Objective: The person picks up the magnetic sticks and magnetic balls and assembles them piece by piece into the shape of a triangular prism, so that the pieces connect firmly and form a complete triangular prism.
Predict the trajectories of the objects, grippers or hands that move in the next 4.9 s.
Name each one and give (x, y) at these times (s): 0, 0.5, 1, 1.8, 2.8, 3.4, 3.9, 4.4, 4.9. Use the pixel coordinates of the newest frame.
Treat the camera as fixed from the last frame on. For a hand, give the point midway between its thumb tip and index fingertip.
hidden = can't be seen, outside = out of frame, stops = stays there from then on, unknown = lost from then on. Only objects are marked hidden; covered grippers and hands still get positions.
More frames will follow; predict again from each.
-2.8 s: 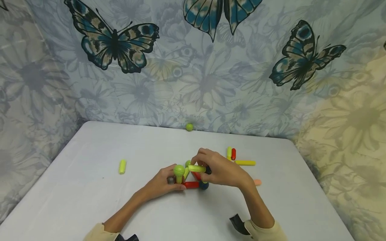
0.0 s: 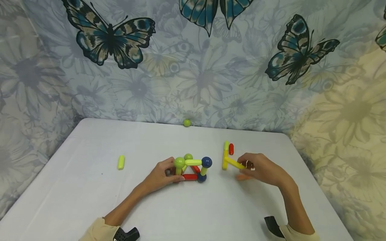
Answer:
magnetic stick-and-ball structure: (191, 169) (190, 168) (190, 168) (190, 167) (189, 164) (191, 160) stops
short lime magnetic stick: (193, 162) (193, 162) (193, 162) (193, 162) (190, 152) (191, 145) stops
long yellow magnetic stick: (235, 163) (192, 175) (191, 171) (192, 169) (189, 156) (190, 152) stops
left hand: (187, 176) (188, 176) (188, 176) (186, 176) (185, 164) (187, 157) stops
right hand: (244, 170) (203, 183) (202, 179) (214, 178) unknown

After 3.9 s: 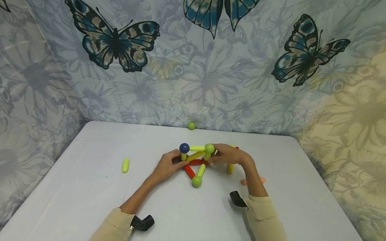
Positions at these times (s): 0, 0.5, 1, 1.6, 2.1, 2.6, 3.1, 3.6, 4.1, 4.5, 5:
short red magnetic stick: (237, 149) (237, 149) (237, 149) (237, 154) (243, 155) (228, 150) (196, 173) stops
green magnetic ball: (191, 125) (191, 125) (191, 125) (191, 125) (191, 125) (191, 125) (191, 125) (191, 125) (191, 125) (191, 125) (195, 133)
right hand: (213, 158) (235, 146) (237, 148) (242, 154) (245, 157) (231, 152) (202, 177) (202, 179) (209, 164) (203, 124) (200, 135)

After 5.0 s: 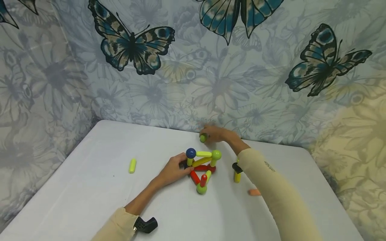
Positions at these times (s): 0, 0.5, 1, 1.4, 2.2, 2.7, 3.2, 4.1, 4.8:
green magnetic ball: (203, 138) (219, 132) (210, 163) (205, 172) (207, 174) stops
short lime magnetic stick: (240, 157) (240, 157) (240, 157) (240, 157) (240, 157) (240, 157) (240, 156) (239, 145) (214, 165)
right hand: (208, 140) (223, 136) (213, 167) (209, 179) (213, 174) (237, 152) (243, 155) (243, 148) (219, 169)

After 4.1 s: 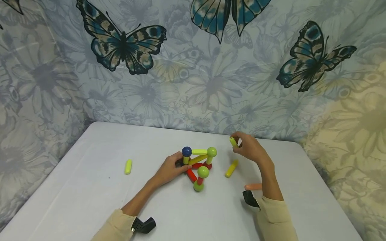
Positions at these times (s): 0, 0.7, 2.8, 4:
short lime magnetic stick: (233, 142) (210, 162) (204, 143) (204, 143)
short lime magnetic stick: (128, 167) (128, 167) (138, 162) (196, 165)
left hand: (196, 165) (195, 165) (147, 164) (201, 164)
right hand: (238, 144) (215, 166) (213, 169) (211, 168)

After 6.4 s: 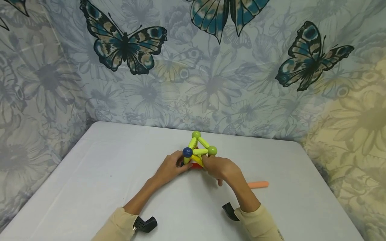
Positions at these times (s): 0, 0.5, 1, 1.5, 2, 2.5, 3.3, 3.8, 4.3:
short lime magnetic stick: (193, 143) (193, 143) (192, 139) (200, 143) (204, 137) (206, 141) stops
short red magnetic stick: hidden hidden (206, 158) (195, 169) (187, 154) stops
green magnetic ball: (212, 151) (212, 151) (209, 150) (197, 161) (188, 146) stops
short lime magnetic stick: (204, 143) (204, 143) (203, 140) (204, 152) (200, 145) (201, 149) stops
short lime magnetic stick: (200, 151) (200, 151) (197, 147) (192, 150) (192, 137) (194, 140) stops
long peach magnetic stick: (258, 185) (258, 185) (258, 185) (258, 185) (258, 185) (248, 174) (211, 170) (197, 162) hidden
right hand: (211, 171) (208, 169) (219, 169) (207, 177) (254, 171) (264, 177) (224, 176) (205, 168) unknown

